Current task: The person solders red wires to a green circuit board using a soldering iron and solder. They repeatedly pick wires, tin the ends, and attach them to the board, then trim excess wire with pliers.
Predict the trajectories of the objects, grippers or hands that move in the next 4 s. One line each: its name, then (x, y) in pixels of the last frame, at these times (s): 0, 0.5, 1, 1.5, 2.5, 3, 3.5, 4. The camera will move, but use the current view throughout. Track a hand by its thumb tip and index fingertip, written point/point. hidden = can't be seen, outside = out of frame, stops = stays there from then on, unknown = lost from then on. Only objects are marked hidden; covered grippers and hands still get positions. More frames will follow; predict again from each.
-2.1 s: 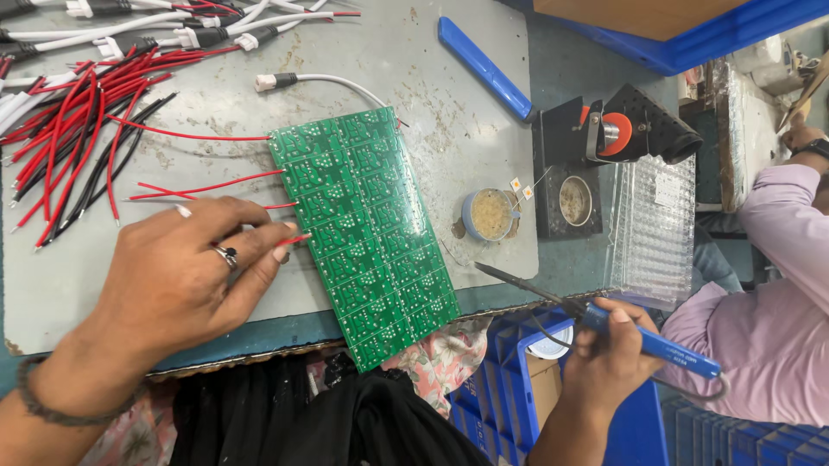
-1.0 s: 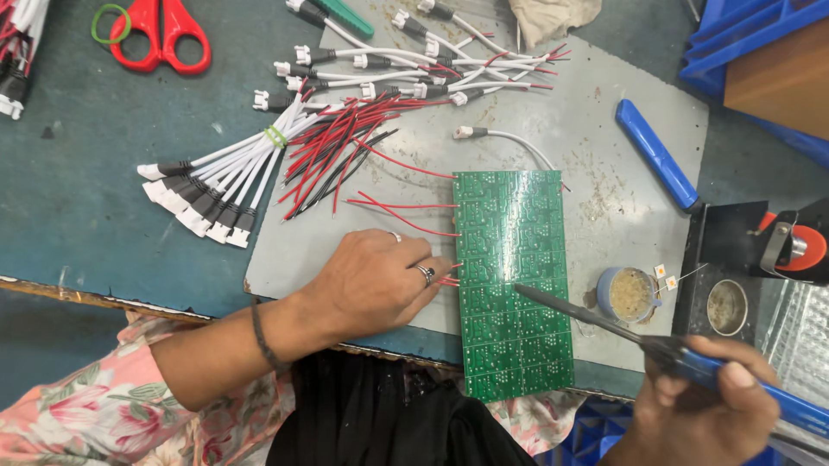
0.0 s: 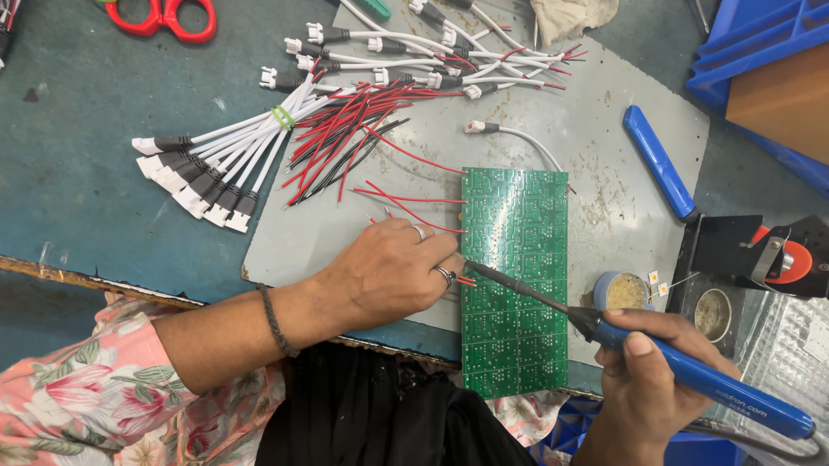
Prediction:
blue soldering iron: (615, 337) (619, 338) (661, 353) (698, 394) (717, 391) (716, 383) (714, 376) (726, 396)
short red wire: (461, 281) (461, 282) (459, 276) (469, 259) hidden hidden hidden hidden
left hand: (439, 275)/(441, 268) (438, 274)/(440, 268) (440, 271)/(440, 263) (462, 270)/(463, 257) (272, 301)/(269, 302) (278, 145)/(268, 138) (284, 140)/(274, 136) (253, 242)/(246, 239)
right hand: (638, 336)/(621, 320) (646, 338)/(631, 326) (713, 366)/(688, 358) (757, 430)/(712, 407) (767, 446)/(736, 416) (787, 423)/(765, 402) (797, 405)/(769, 392) (757, 447)/(728, 435)

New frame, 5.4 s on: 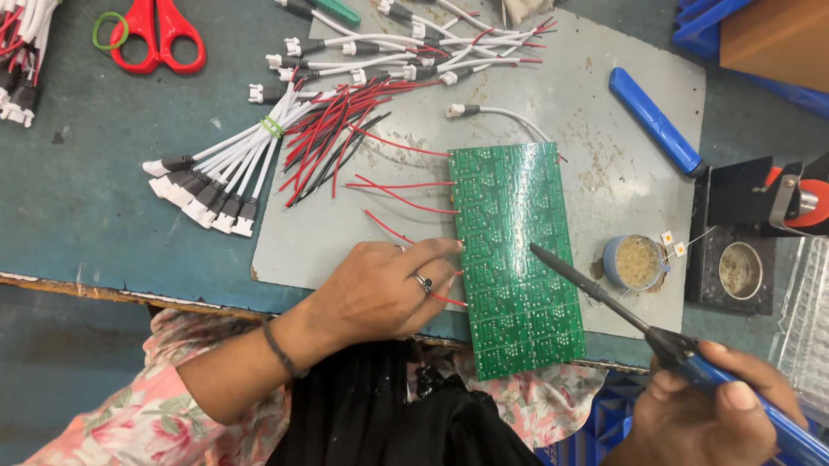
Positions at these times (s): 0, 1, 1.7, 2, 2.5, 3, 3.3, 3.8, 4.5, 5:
blue soldering iron: (684, 360) (625, 336) (616, 335) (633, 337) (620, 337) (668, 351) (776, 394) (770, 416) (750, 395) (744, 392)
short red wire: (443, 299) (454, 291) (455, 293) (456, 294) (457, 292) (454, 290) (457, 288) (449, 281) stops
right hand: (739, 392)/(710, 375) (641, 327)/(641, 317) (626, 324)/(627, 313) (651, 328)/(654, 320) (630, 327)/(625, 318) (707, 352)/(701, 351) (807, 410)/(790, 404) (806, 413)/(785, 403) (785, 391)/(764, 383) (781, 391)/(756, 382)

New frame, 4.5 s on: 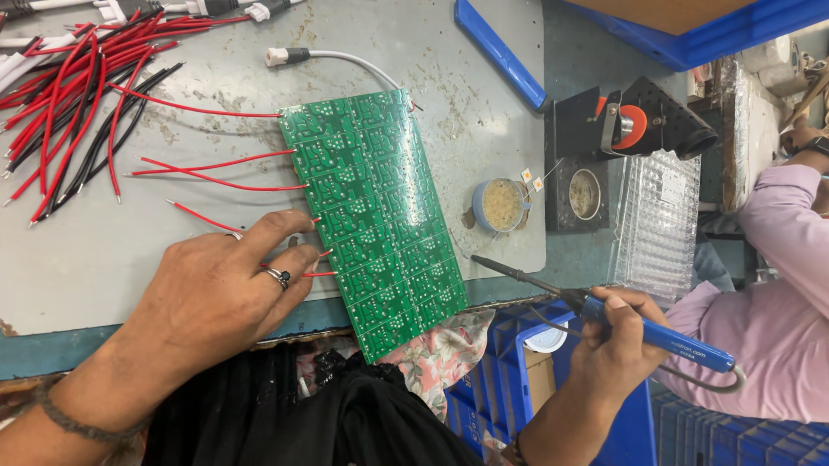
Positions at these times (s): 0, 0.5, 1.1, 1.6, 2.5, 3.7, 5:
blue soldering iron: (598, 311) (594, 310) (537, 290) (506, 285) (507, 285) (532, 289) (515, 293)
short red wire: (313, 274) (315, 278) (330, 284) (329, 288) (336, 283) (336, 279) (338, 289)
left hand: (307, 274)/(304, 255) (306, 278)/(303, 258) (304, 282)/(301, 269) stops
right hand: (621, 302)/(607, 297) (619, 302)/(602, 298) (565, 286)/(553, 286) (528, 276)/(517, 277) (528, 277)/(517, 278) (554, 274)/(549, 281) (537, 279)/(529, 286)

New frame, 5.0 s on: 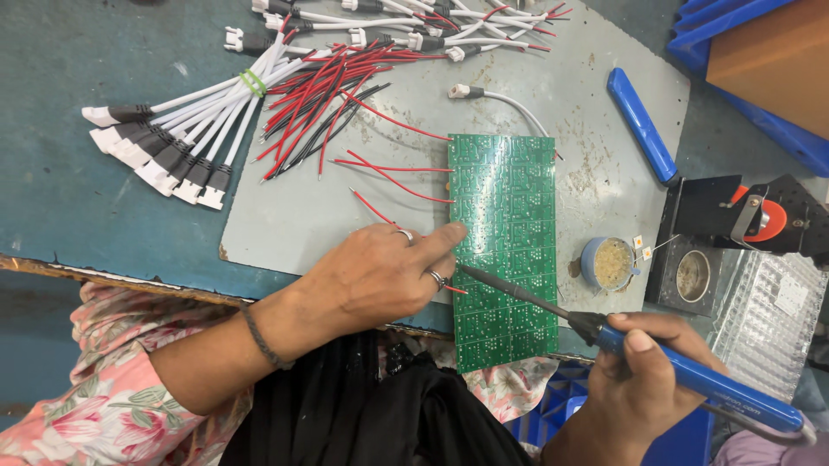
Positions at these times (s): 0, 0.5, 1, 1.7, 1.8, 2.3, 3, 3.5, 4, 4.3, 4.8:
blue soldering iron: (614, 339) (605, 333) (602, 342) (614, 342) (617, 342) (682, 367) (667, 368) (667, 368) (637, 352) (618, 337) (604, 332)
short red wire: (452, 289) (454, 290) (454, 287) (452, 285) (452, 285) (453, 285) (457, 269) (454, 269) (446, 280) (440, 284) (436, 285)
right hand: (642, 332)/(630, 337) (627, 329)/(612, 323) (614, 334)/(631, 330) (632, 337)/(631, 327) (634, 339)/(628, 329) (710, 367)/(709, 371) (711, 371)/(704, 378) (686, 363)/(697, 373) (662, 346)/(676, 352) (647, 337)/(644, 332) (624, 325)/(612, 319)

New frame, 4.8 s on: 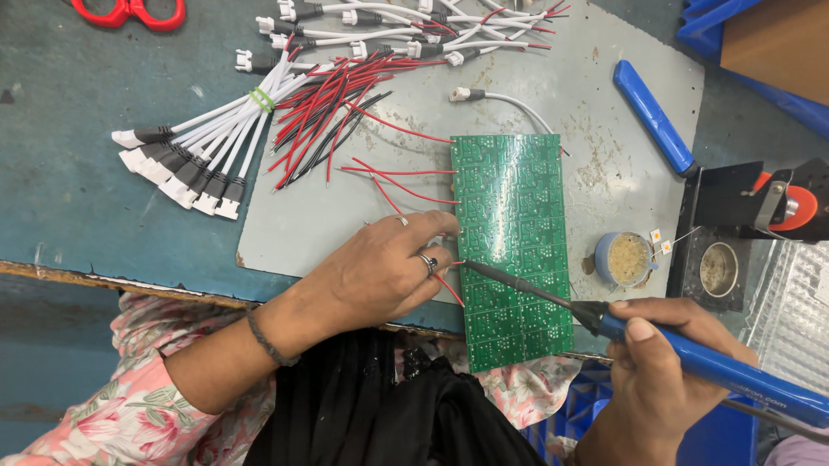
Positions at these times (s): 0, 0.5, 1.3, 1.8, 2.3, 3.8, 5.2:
blue soldering iron: (619, 328) (607, 334) (623, 342) (611, 337) (614, 336) (616, 342) (657, 351)
right hand: (639, 320)/(627, 314) (620, 331)/(645, 317) (639, 333)/(687, 325) (625, 328)/(648, 321) (631, 330)/(694, 321) (627, 332)/(690, 325) (688, 346)/(677, 356)

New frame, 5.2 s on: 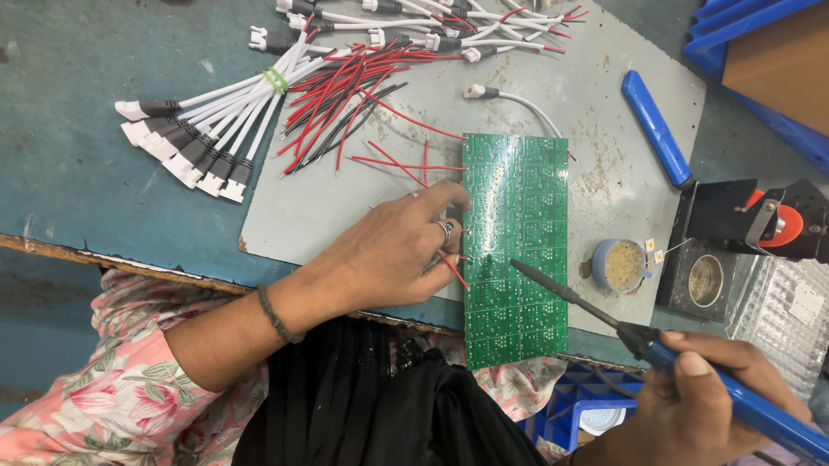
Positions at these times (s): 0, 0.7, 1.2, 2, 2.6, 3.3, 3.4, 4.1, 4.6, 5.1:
blue soldering iron: (663, 355) (617, 341) (616, 341) (632, 343) (634, 341) (639, 341) (639, 341) (646, 343) (673, 353) (680, 368)
short red wire: (455, 256) (452, 258) (452, 258) (453, 257) (452, 256) (452, 255) (452, 255) (452, 255) (418, 237) (409, 234)
short red wire: (451, 265) (448, 268) (448, 269) (447, 267) (445, 266) (445, 266) (445, 265) (446, 265) (447, 260) (450, 299)
left hand: (450, 263)/(437, 256) (446, 264)/(437, 254) (445, 265)/(436, 257) (444, 264)/(435, 256) (444, 263)/(435, 254) (445, 263)/(434, 254) (444, 263)/(434, 255) (442, 262)/(442, 249) (442, 278)/(458, 226) (449, 311)/(454, 289)
right hand: (694, 351)/(685, 361) (627, 338)/(633, 325) (632, 339)/(644, 324) (655, 338)/(692, 333) (658, 332)/(700, 329) (662, 333)/(660, 334) (663, 335)/(656, 335) (672, 339)/(678, 341) (712, 352)/(738, 364) (707, 359)/(713, 376)

